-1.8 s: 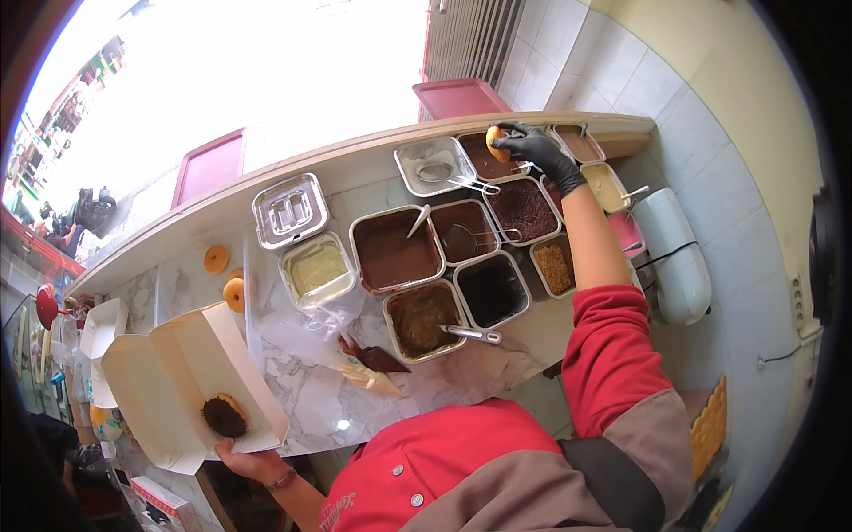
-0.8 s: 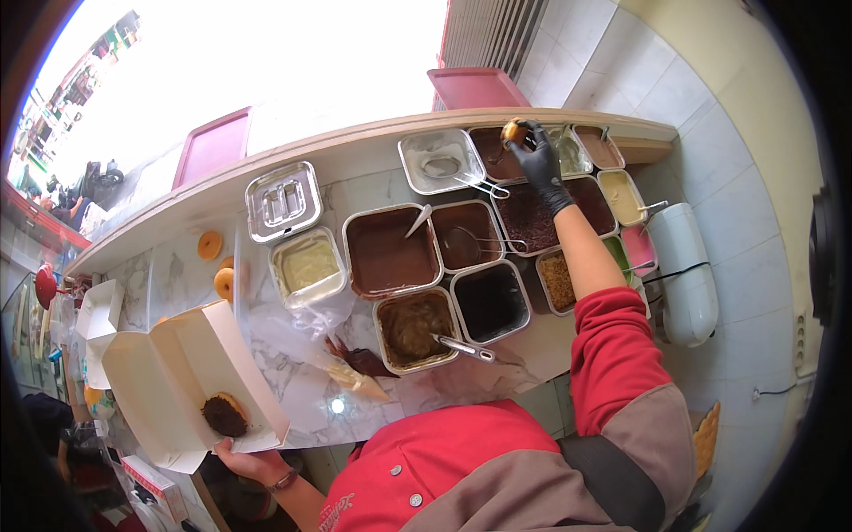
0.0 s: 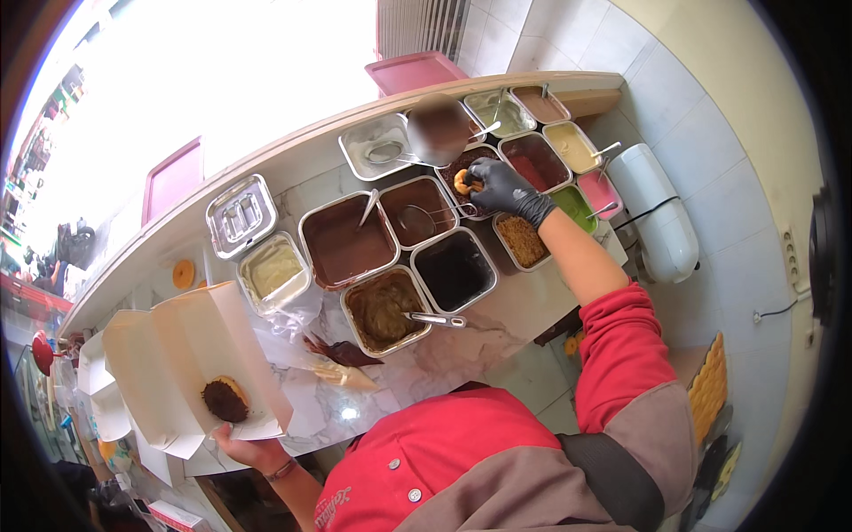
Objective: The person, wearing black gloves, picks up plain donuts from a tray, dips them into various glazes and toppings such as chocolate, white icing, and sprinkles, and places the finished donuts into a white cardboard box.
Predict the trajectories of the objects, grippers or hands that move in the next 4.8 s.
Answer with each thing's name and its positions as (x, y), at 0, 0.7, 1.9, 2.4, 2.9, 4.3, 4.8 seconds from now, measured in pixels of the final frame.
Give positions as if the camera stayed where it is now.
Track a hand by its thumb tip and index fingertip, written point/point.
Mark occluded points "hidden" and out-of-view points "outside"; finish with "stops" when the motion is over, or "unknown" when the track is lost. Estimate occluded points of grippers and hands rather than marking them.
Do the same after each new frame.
white cardboard donut box: (196, 366) (248, 314) (161, 513) (154, 475) (171, 408) hidden (205, 390)
chocolate sprinkle donut: (225, 400) (279, 353) (192, 520) (187, 491) (206, 432) hidden (243, 417)
chocolate sprinkle donut: (466, 181) (363, 204) (163, 500) (161, 466) (181, 398) hidden (216, 381)
chocolate sprinkle donut: hidden (187, 399) (187, 399) (178, 368) (424, 155) (430, 131) (450, 99)
left hand: (221, 420)/(214, 396) (264, 371)/(262, 354) outside/(186, 525) (186, 510)/(178, 495) (196, 455)/(193, 431) unknown
right hand: (471, 194)/(469, 180) (401, 195)/(375, 199) (192, 381)/(190, 357) (182, 385)/(167, 365) (424, 166)/(413, 137) (431, 139)/(426, 124) (458, 89)/(447, 88)

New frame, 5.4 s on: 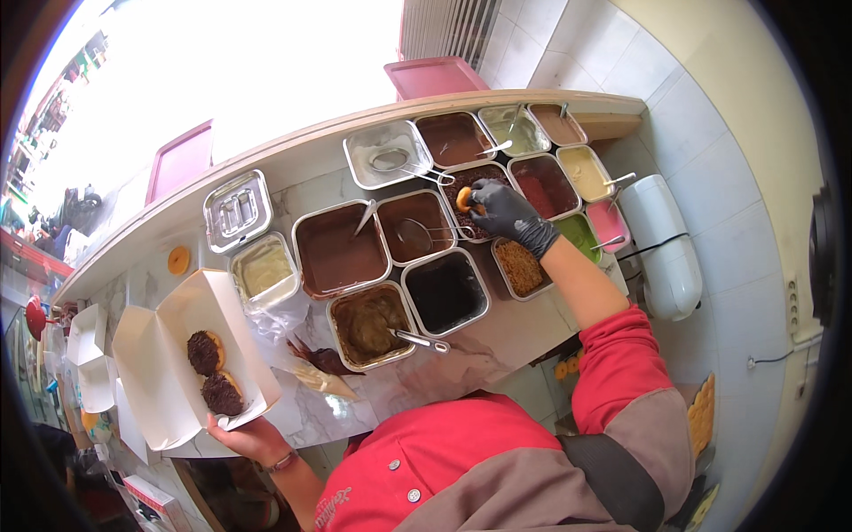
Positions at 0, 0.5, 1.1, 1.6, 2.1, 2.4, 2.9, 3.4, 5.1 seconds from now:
white cardboard donut box: (190, 359) (228, 336) (242, 325) (218, 332) (202, 337) (196, 339) (189, 348) (178, 373) (137, 447)
chocolate sprinkle donut: (222, 394) (248, 377) (277, 371) (258, 383) (244, 387) (238, 388) (233, 392) (209, 412) (168, 466)
chocolate sprinkle donut: (205, 352) (250, 330) (277, 326) (253, 339) (236, 347) (227, 348) (220, 351) (198, 370) (147, 443)
chocolate sprinkle donut: (467, 199) (512, 178) (298, 270) (276, 284) (238, 304) (228, 306) (221, 305) (190, 330) (130, 419)
left hand: (206, 413)/(208, 386) (220, 390)/(233, 356) (263, 381)/(264, 353) (249, 396)/(246, 370) (235, 401)/(239, 375) (228, 402)/(230, 375) (224, 406)/(225, 380) (199, 429)/(201, 401) (161, 483)/(152, 463)
right hand: (468, 214)/(471, 198) (537, 171)/(515, 170) (302, 256)/(302, 259) (278, 268)/(282, 260) (250, 303)/(236, 293) (240, 312)/(228, 300) (246, 309)/(231, 295) (365, 173)/(349, 169) (358, 145)/(363, 138)

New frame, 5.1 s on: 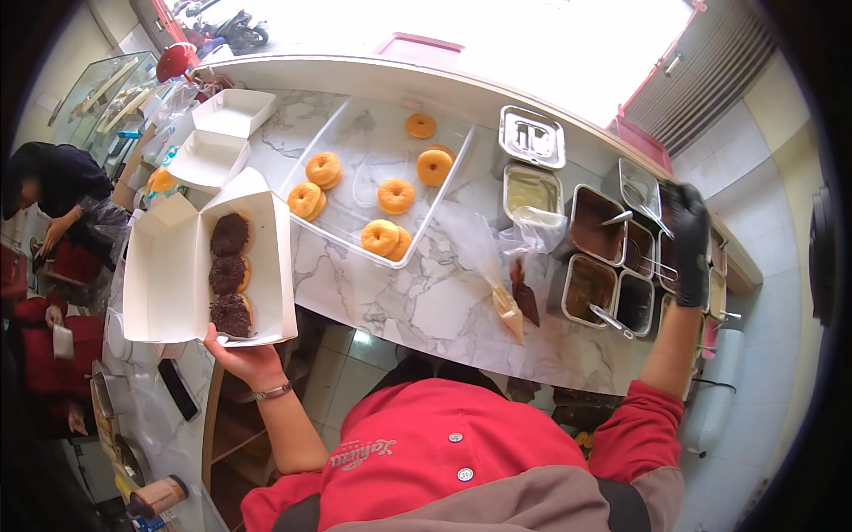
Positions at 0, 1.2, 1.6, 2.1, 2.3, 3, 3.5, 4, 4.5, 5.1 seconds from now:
white cardboard donut box: (209, 269) (393, 273) (500, 263) (520, 266) (524, 265) (570, 270) (533, 254) (457, 257) (220, 388) (230, 361)
chocolate sprinkle donut: (232, 315) (388, 333) (492, 321) (512, 323) (516, 320) (558, 319) (531, 312) (472, 315) (255, 425) (258, 401)
chocolate sprinkle donut: (229, 274) (406, 287) (507, 276) (525, 279) (529, 278) (579, 289) (557, 280) (495, 273) (241, 384) (251, 360)
chocolate sprinkle donut: (230, 235) (428, 245) (524, 238) (541, 242) (544, 241) (599, 267) (581, 256) (517, 237) (231, 340) (244, 319)
cream-glazed donut: (395, 196) (711, 297) (697, 303) (706, 292) (715, 296) (687, 287) (566, 322) (506, 328) (293, 412) (296, 391)
cream-glazed donut: (434, 165) hidden hidden hidden hidden hidden hidden hidden (405, 199) (429, 184)
left hand: (205, 326)/(209, 299) (367, 334)/(375, 306) (489, 327)/(472, 299) (512, 329)/(496, 300) (512, 325)/(503, 300) (551, 318)/(553, 294) (519, 313)/(524, 288) (451, 325)/(464, 297) (239, 444)/(234, 408) (241, 418)/(238, 385)
right hand: (659, 187)/(657, 185) (709, 311)/(712, 291) (696, 311)/(699, 294) (701, 299)/(712, 288) (702, 307)/(716, 298) (702, 296)/(686, 281) (596, 327)/(581, 321) (547, 307)/(521, 305) (401, 187)/(398, 184) (439, 180)/(410, 173)

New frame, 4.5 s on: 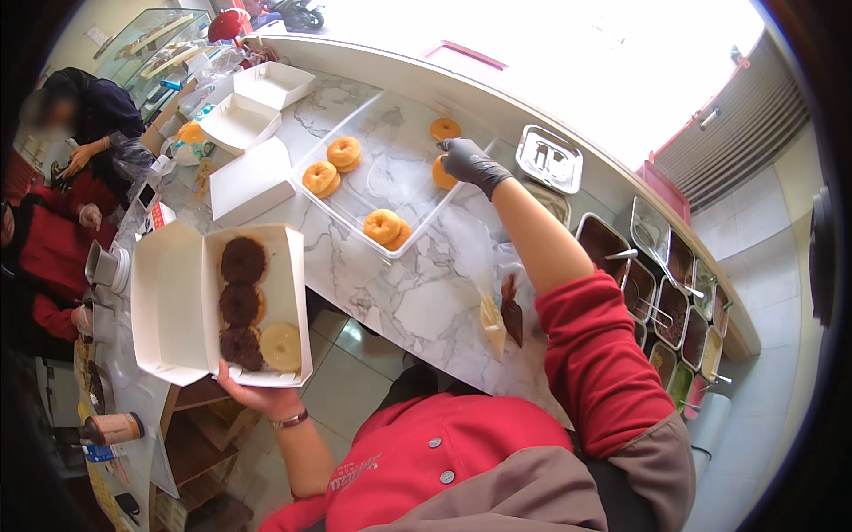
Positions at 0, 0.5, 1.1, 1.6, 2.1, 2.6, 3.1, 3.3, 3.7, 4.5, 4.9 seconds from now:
white cardboard donut box: (220, 303) (237, 282) (395, 259) (477, 294) (481, 300) (527, 299) (530, 283) (510, 273) (438, 267) (251, 329) (307, 263)
chocolate sprinkle donut: (241, 347) (252, 328) (382, 317) (459, 350) (464, 355) (505, 349) (515, 338) (500, 337) (445, 329) (268, 372) (310, 317)
chocolate sprinkle donut: (241, 305) (258, 287) (409, 275) (483, 307) (488, 313) (534, 317) (550, 311) (536, 308) (477, 291) (276, 337) (331, 279)
chocolate sprinkle donut: (244, 261) (263, 246) (435, 239) (509, 270) (513, 276) (562, 290) (583, 291) (567, 286) (508, 262) (289, 301) (359, 243)
cream-glazed donut: (282, 347) (291, 329) (414, 332) (479, 361) (483, 368) (521, 377) (540, 373) (531, 369) (487, 356) (309, 386) (350, 344)
cream-glazed donut: (445, 170) (467, 155) (726, 335) (696, 363) (713, 358) (717, 355) (589, 335) (562, 332) (512, 316) (319, 345) (376, 304)
cream-glazed donut: hidden hidden hidden hidden hidden hidden hidden hidden hidden (449, 184) (540, 200)
left hand: (220, 361)/(227, 326) (230, 338)/(238, 308) (360, 318)/(371, 292) (447, 354)/(450, 326) (452, 362)/(456, 331) (494, 346)/(504, 325) (498, 336)/(515, 317) (480, 336)/(498, 313) (422, 334)/(441, 304) (249, 384)/(264, 355) (282, 325)/(309, 296)
right hand: (444, 160)/(442, 158) (479, 156)/(454, 146) (735, 352)/(730, 326) (692, 372)/(697, 357) (706, 366)/(721, 357) (725, 366)/(718, 352) (609, 322)/(594, 325) (579, 326)/(572, 324) (547, 299)/(526, 290) (446, 190)/(447, 169) (554, 202)/(527, 177)

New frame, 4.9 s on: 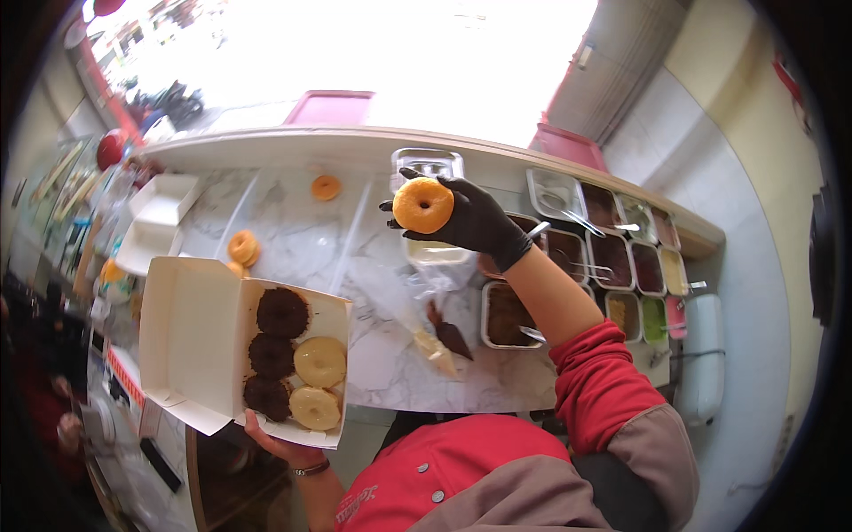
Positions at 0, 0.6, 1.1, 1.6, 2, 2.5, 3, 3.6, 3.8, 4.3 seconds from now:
white cardboard donut box: (245, 348) (409, 341) (449, 352) (447, 351) (414, 359) (297, 372) (281, 364) (264, 400) (254, 406) (238, 433)
chocolate sprinkle donut: (268, 396) (412, 397) (454, 403) (451, 402) (420, 408) (328, 415) (314, 404) (291, 430) (282, 435) (263, 465)
chocolate sprinkle donut: (272, 355) (428, 352) (463, 358) (461, 357) (436, 366) (331, 376) (313, 369) (282, 396) (273, 404) (255, 433)
chocolate sprinkle donut: (282, 313) (446, 311) (478, 318) (477, 318) (457, 325) (338, 340) (314, 335) (276, 364) (270, 372) (251, 400)
cream-glazed donut: (314, 407) (444, 415) (481, 417) (477, 417) (453, 430) (376, 417) (360, 403) (327, 425) (319, 432) (301, 464)
cream-glazed donut: (321, 362) (460, 368) (490, 370) (487, 370) (469, 383) (379, 376) (358, 365) (316, 384) (309, 393) (291, 424)
cream-glazed donut: (423, 205) (676, 289) (656, 290) (681, 284) (654, 294) (377, 329) (352, 316) (308, 336) (316, 297) (305, 268)
left hand: (247, 413)/(260, 377) (398, 410)/(388, 374) (450, 419)/(428, 382) (438, 421)/(436, 387) (416, 435)/(389, 392) (324, 425)/(324, 394) (307, 413)/(305, 386) (279, 437)/(281, 408) (271, 444)/(274, 418) (254, 476)/(254, 448)
right hand: (437, 201)/(404, 189) (674, 287)/(672, 274) (653, 298)/(655, 282) (679, 289)/(687, 280) (668, 296)/(651, 283) (404, 325)/(385, 321) (367, 312)/(363, 298) (322, 335)/(315, 313) (330, 296)/(320, 284) (312, 264)/(307, 261)

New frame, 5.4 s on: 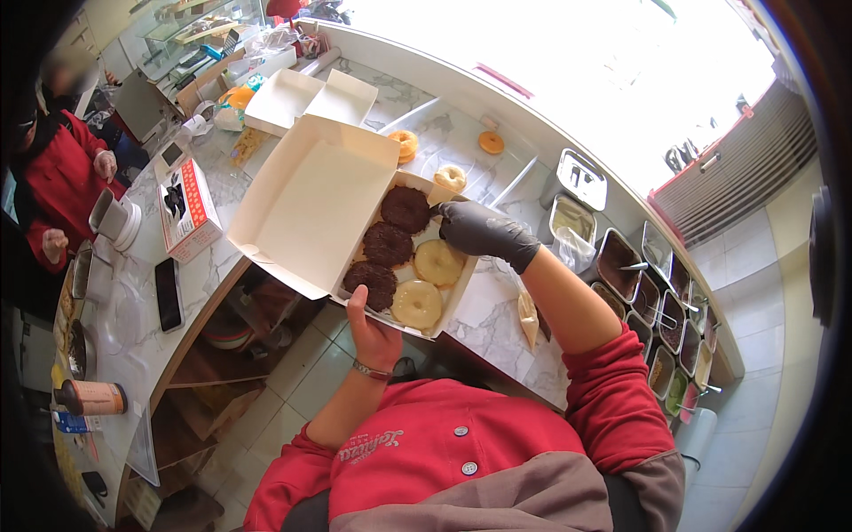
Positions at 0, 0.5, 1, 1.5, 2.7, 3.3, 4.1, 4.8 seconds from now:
white cardboard donut box: (357, 229) (320, 251) (307, 261) (313, 252) (317, 216) (388, 193) (589, 266) (584, 270)
chocolate sprinkle donut: (370, 285) (331, 297) (316, 303) (322, 295) (339, 273) (380, 249) (568, 308) (563, 310)
chocolate sprinkle donut: (387, 245) (344, 259) (328, 265) (333, 257) (351, 228) (408, 207) (589, 285) (580, 280)
chocolate sprinkle donut: (405, 209) (358, 226) (340, 230) (345, 222) (364, 187) (437, 172) (610, 268) (599, 259)
cream-glazed donut: (417, 303) (376, 311) (359, 316) (366, 307) (393, 285) (427, 284) (566, 350) (553, 345)
cream-glazed donut: (439, 262) (393, 269) (373, 273) (380, 263) (407, 241) (459, 244) (588, 328) (572, 313)
cream-glazed donut: (450, 178) (450, 178) (450, 178) (441, 169) (406, 189) (513, 184) (668, 318) (629, 302)
left hand: (360, 289)/(370, 265) (318, 302)/(329, 280) (297, 308)/(312, 284) (304, 306)/(314, 282) (328, 283)/(338, 258) (364, 255)/(376, 225) (574, 300)/(564, 280) (584, 308)/(553, 279)
right hand: (447, 227)/(445, 228) (473, 166)/(469, 164) (465, 209)/(432, 162) (456, 196)/(431, 174) (432, 220)/(399, 188) (543, 214)/(520, 148) (713, 365)/(706, 383) (602, 464)/(597, 455)

